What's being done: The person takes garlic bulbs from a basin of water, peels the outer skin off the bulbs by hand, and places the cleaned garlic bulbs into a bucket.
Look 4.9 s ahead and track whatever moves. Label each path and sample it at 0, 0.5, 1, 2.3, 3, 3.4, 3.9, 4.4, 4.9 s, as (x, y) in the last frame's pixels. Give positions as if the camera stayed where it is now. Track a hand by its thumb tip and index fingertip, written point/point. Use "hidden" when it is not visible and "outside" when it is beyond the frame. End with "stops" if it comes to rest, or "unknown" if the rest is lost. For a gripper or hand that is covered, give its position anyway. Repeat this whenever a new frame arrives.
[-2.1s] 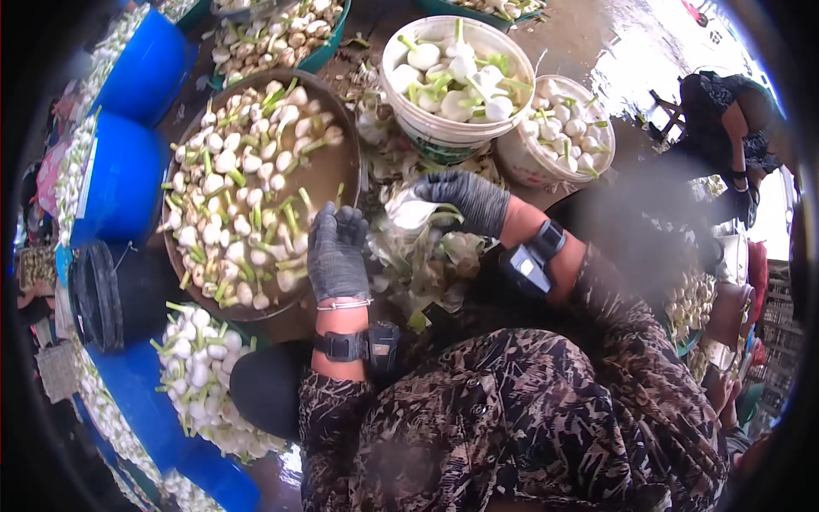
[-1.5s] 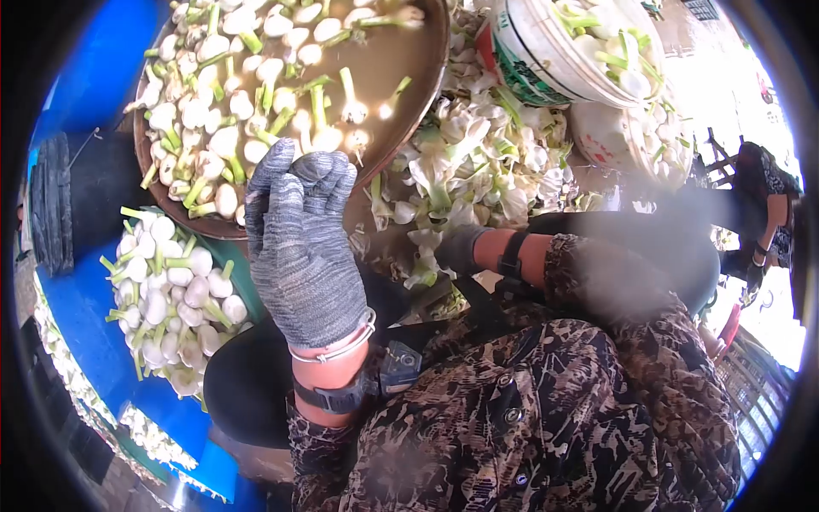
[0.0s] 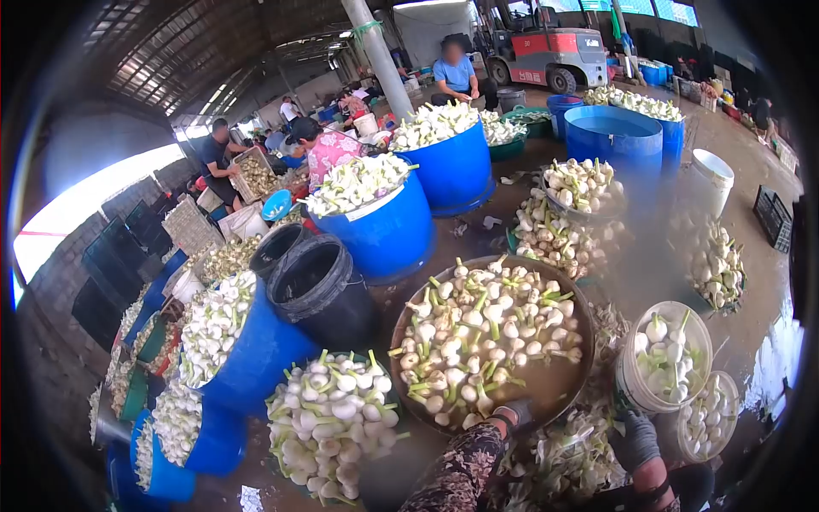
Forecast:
white garlic bulb with green stem: hidden (556, 397) (574, 421) (574, 442) (614, 432) hidden hidden hidden hidden
white garlic bulb with green stem: hidden hidden hidden hidden hidden hidden (545, 393) (583, 420) (584, 423)
left hand: (530, 413)/(530, 407) (551, 403)/(554, 390) (577, 429)/(571, 412) (584, 451)/(590, 421) (606, 444)/(602, 414) (575, 438)/(579, 421) (532, 415)/(536, 405) (575, 422)/(581, 415) (584, 427)/(583, 417)
right hand: (611, 433)/(620, 419) (595, 420)/(597, 416) (593, 422)/(597, 421) (589, 428)/(591, 428) (636, 411)/(614, 425) (655, 390)/(662, 382) (549, 398)/(547, 386) (583, 431)/(593, 405) (597, 427)/(602, 427)

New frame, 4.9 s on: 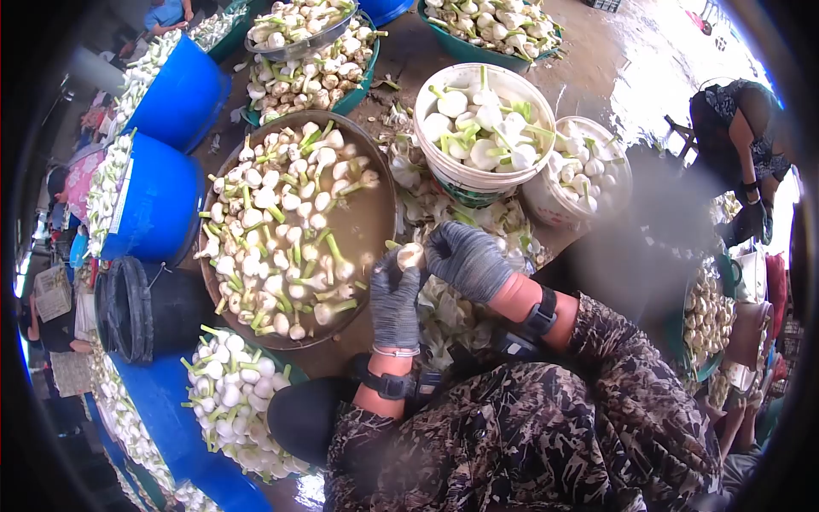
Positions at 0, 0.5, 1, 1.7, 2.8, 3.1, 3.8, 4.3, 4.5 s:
white garlic bulb with green stem: (408, 256) (392, 267) (397, 266) (407, 271) (408, 285) (397, 276) hidden hidden hidden
white garlic bulb with green stem: (367, 260) (367, 260) (367, 260) (367, 260) (367, 260) (367, 260) (367, 260) (355, 241) (357, 248)
left hand: (410, 262)/(403, 249) (383, 266)/(395, 247) (402, 269)/(407, 259) (415, 275)/(422, 275) (393, 273)/(409, 263) (381, 265)/(398, 254) (416, 279)/(419, 263) (345, 283)/(345, 267) (357, 274)/(368, 261)
right hand: (426, 253)/(436, 248) (442, 237)/(446, 235) (420, 267)/(423, 259) (429, 268)/(434, 261) (423, 301)/(431, 287) (451, 332)/(442, 321) (480, 172)/(481, 165) (364, 244)/(360, 238) (358, 252)/(352, 240)

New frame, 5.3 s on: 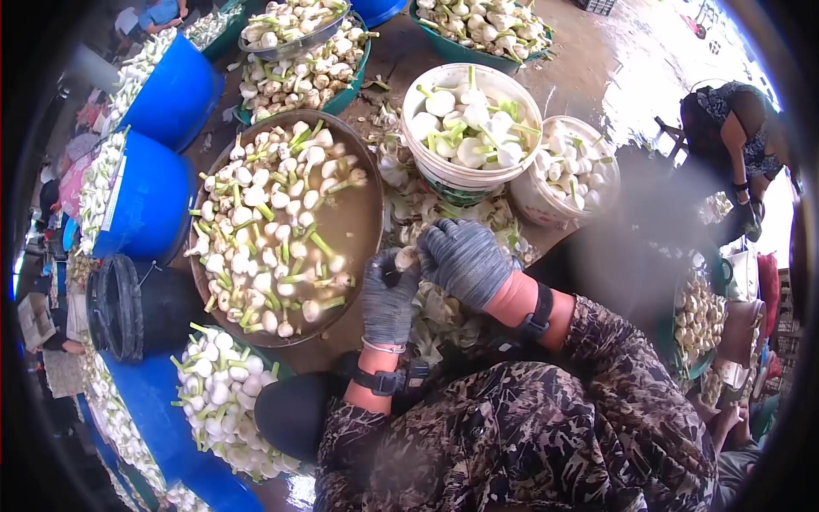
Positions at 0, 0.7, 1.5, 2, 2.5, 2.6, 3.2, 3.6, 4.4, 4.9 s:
white garlic bulb with green stem: (407, 259) (403, 265) (398, 267) (405, 273) (402, 268) (404, 267) (416, 273) (408, 257) (419, 263) (459, 254)
left hand: (413, 263)/(404, 251) (418, 277)/(399, 239) (408, 268)/(400, 249) (415, 275)/(413, 255) (415, 277)/(404, 248) (413, 279)/(406, 249) (430, 280)/(421, 248) (414, 262)/(419, 241) (384, 246)/(413, 245) (450, 259)/(448, 243)
right hand: (426, 251)/(433, 244) (417, 268)/(418, 254) (422, 267)/(422, 256) (420, 274)/(429, 263) (422, 265)/(427, 252) (423, 270)/(424, 256) (426, 260)/(431, 260) (446, 231)/(436, 241) (430, 267)/(421, 230) (462, 267)/(459, 241)

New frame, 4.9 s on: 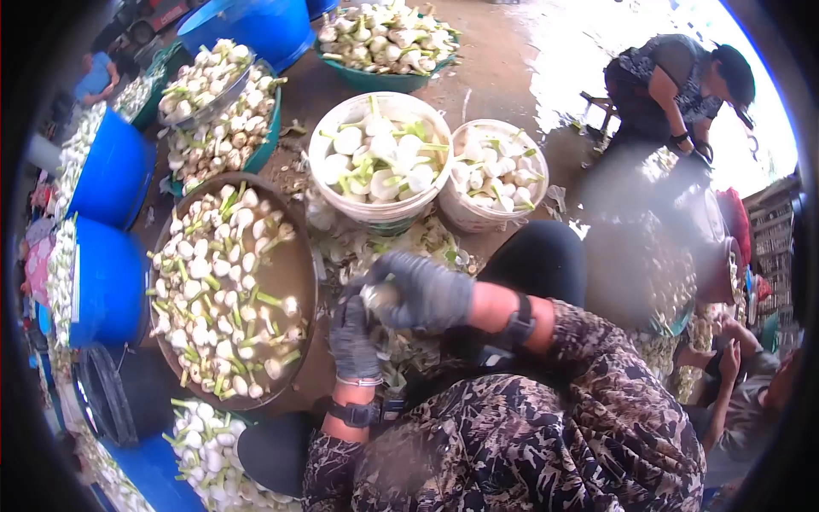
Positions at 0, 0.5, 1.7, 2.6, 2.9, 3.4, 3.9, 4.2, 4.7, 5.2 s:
large garlic bulb with long green stem: (289, 306) (289, 306) (337, 300) (332, 308) (330, 313) (350, 319) (349, 310) (354, 318) (338, 303) hidden
left hand: (372, 303)/(367, 287) (310, 323)/(306, 309) (333, 318)/(330, 293) (320, 321)/(321, 299) (312, 319)/(327, 299) (352, 333)/(343, 300) (354, 323)/(335, 291) (316, 316)/(324, 295) (320, 317)/(334, 302) (274, 344)/(276, 328)
right hand: (379, 312)/(371, 288) (296, 293)/(287, 278) (354, 302)/(353, 277) (361, 274)/(365, 269) (352, 292)/(340, 272) (349, 303)/(355, 300) (359, 289)/(361, 279) (378, 314)/(372, 312) (315, 314)/(310, 296) (288, 304)/(278, 284)

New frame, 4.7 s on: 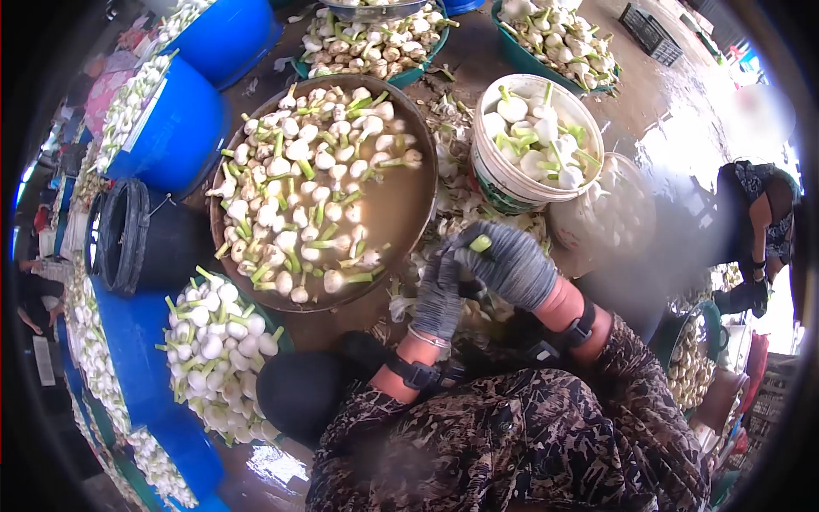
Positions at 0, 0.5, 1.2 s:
left hand: (448, 252)/(460, 245) (381, 257)/(387, 242) (415, 244)/(412, 227)
right hand: (467, 247)/(467, 227) (378, 227)/(374, 203) (420, 261)/(425, 214)

